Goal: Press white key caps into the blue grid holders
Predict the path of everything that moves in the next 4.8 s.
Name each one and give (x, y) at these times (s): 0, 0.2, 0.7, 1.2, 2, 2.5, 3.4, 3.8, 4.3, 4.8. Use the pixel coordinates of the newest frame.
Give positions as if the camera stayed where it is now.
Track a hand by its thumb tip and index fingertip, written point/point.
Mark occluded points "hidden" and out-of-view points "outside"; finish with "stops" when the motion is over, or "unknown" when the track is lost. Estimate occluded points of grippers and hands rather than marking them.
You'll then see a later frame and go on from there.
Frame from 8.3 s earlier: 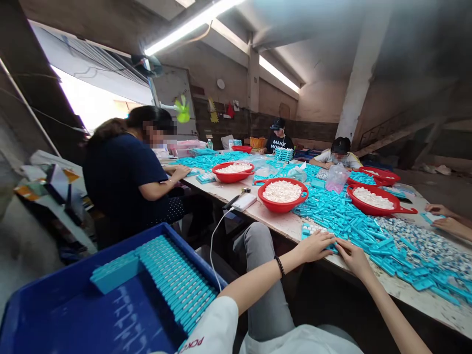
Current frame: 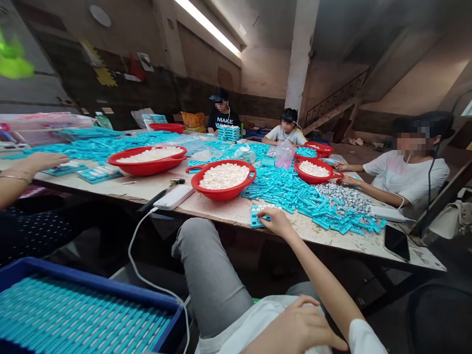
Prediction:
left hand: (327, 349)/(335, 348) (296, 299)/(302, 308) (279, 289)/(283, 291) (270, 285)/(275, 283) (266, 284)/(265, 287) (265, 284)/(266, 288) (267, 282)/(268, 287) (265, 246)/(270, 248) (266, 251)/(270, 252) (267, 251)/(270, 255)
right hand: (261, 220)/(257, 219) (260, 219)/(255, 219) (262, 218)/(255, 220) (273, 208)/(266, 203) (330, 197)/(327, 193) (330, 206)/(324, 203) (333, 199)/(331, 195) (312, 198)/(310, 189) (322, 219)/(321, 217) (327, 210)/(325, 206)

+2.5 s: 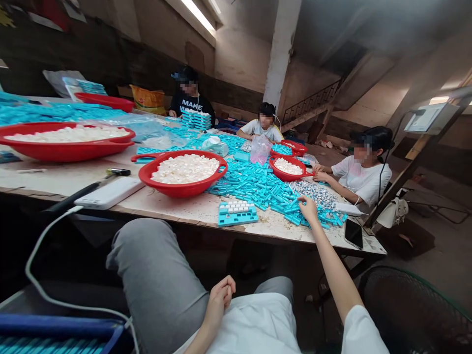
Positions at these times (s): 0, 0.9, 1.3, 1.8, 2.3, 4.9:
left hand: (231, 288)/(232, 292) (233, 285)/(234, 290) (232, 247)/(238, 249) (233, 252)/(238, 253) (234, 253)/(238, 256) unknown
right hand: (301, 204)/(296, 200) (305, 197)/(303, 193) (285, 196)/(284, 186) (293, 216)/(292, 214) (299, 208)/(297, 203) (310, 209)/(307, 207)

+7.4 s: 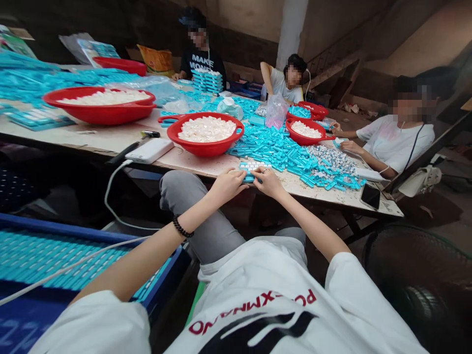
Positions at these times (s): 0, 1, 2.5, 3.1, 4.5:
left hand: (248, 186)/(249, 175) (245, 169)/(246, 170) (245, 185)/(246, 173) (248, 185)/(247, 168) (192, 219)/(209, 206)
right hand: (255, 179)/(247, 174) (253, 170)/(247, 169) (251, 178)/(244, 173) (250, 177)/(245, 169) (257, 173)/(253, 159)

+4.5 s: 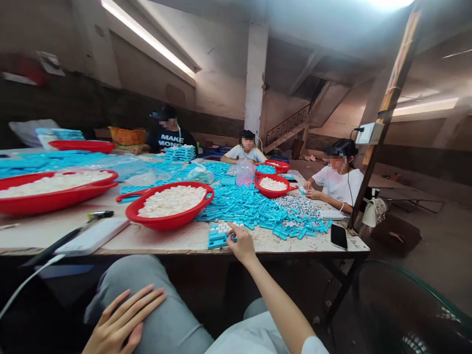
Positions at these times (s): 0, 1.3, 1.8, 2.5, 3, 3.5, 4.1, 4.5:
small blue plastic piece: hidden hidden hidden (247, 223) (232, 236) (236, 233) stops
right hand: (231, 238)/(226, 223) (299, 207)/(298, 206) (300, 208)/(299, 208) (240, 222)/(240, 219) (226, 237)/(224, 236) (229, 233)/(227, 232) (229, 235)/(227, 236) (230, 234)/(229, 236)

